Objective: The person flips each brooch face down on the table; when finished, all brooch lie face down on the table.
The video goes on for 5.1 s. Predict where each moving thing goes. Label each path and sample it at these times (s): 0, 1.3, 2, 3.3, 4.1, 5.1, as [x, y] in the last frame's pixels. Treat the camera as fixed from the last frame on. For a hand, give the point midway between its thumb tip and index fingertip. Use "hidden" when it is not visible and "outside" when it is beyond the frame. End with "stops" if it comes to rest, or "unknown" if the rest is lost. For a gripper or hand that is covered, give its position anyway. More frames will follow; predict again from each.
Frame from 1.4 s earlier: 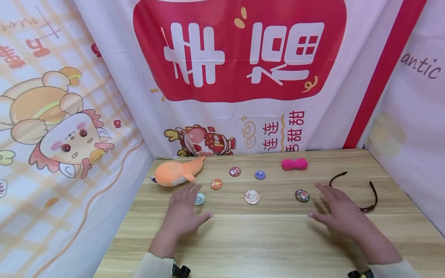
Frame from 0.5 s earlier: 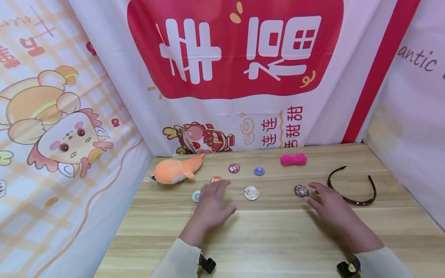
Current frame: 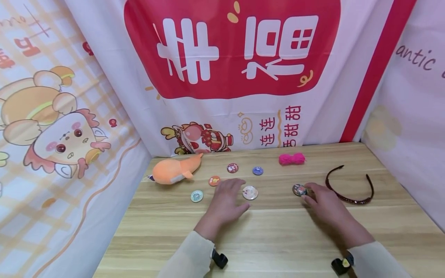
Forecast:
dark multicolored round brooch: [299, 190] [298, 190] [297, 194] [298, 206] [299, 205] [298, 200]
left hand: [244, 191] [268, 192] [277, 195] [292, 206] [294, 203] [291, 195]
right hand: [299, 191] [294, 194] [294, 197] [295, 207] [296, 204] [296, 199]

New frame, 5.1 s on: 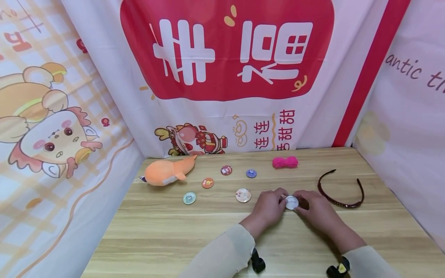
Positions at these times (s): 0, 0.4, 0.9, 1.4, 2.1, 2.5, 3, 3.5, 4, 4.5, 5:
cream round brooch: [243, 195] [243, 195] [243, 195] [243, 195] [243, 195] [244, 196] [245, 197] [256, 200] [268, 203] stops
left hand: [284, 198] [287, 202] [286, 204] [286, 203] [284, 205] [257, 196] [242, 200] [251, 203] [263, 206] stops
right hand: [289, 201] [290, 201] [290, 203] [290, 204] [290, 204] [291, 205] [290, 205] [290, 205] [290, 205] [287, 203] [269, 206]

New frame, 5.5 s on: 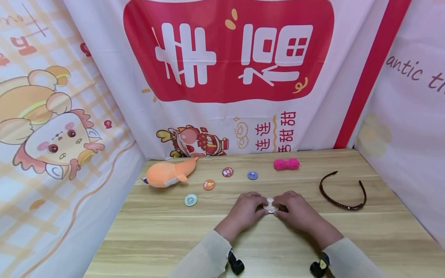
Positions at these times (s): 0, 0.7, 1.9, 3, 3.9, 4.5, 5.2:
left hand: [265, 207] [264, 199] [267, 204] [266, 205] [263, 198] [252, 175] [251, 177]
right hand: [270, 207] [270, 198] [270, 202] [271, 205] stops

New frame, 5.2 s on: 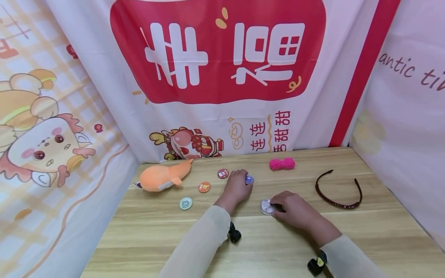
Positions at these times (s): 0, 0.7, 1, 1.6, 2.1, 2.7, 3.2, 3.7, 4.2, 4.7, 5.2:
blue round brooch: [249, 180] [246, 201] [246, 207] stops
left hand: [246, 178] [245, 200] [245, 207] [242, 210] [242, 209] [242, 210] [240, 205] [240, 204] [241, 206] stops
right hand: [268, 207] [267, 208] [267, 207] [267, 208] [251, 209] [244, 210] stops

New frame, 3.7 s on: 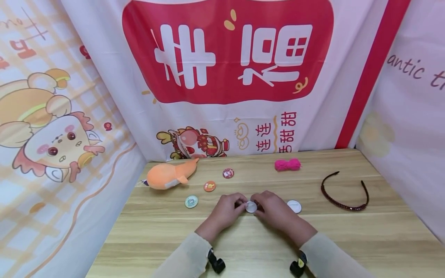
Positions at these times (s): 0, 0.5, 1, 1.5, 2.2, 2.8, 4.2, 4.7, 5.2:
left hand: [245, 203] [247, 206] [247, 206] [247, 207] [246, 207] [232, 181] [228, 171] [228, 171] [230, 174]

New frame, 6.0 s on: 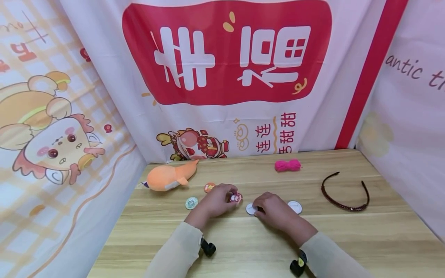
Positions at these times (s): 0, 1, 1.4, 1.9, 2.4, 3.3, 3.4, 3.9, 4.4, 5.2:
red and white round brooch: [236, 198] [234, 209] [234, 210] [234, 210] [234, 210] [234, 209] [234, 207] [234, 206] [234, 207] [235, 211]
left hand: [235, 196] [232, 210] [230, 212] [230, 212] [230, 212] [229, 210] [229, 208] [228, 202] [230, 207] [231, 211]
right hand: [250, 209] [250, 209] [250, 209] [241, 212] [233, 214] [232, 208] [233, 207] [233, 204] [234, 207] [235, 211]

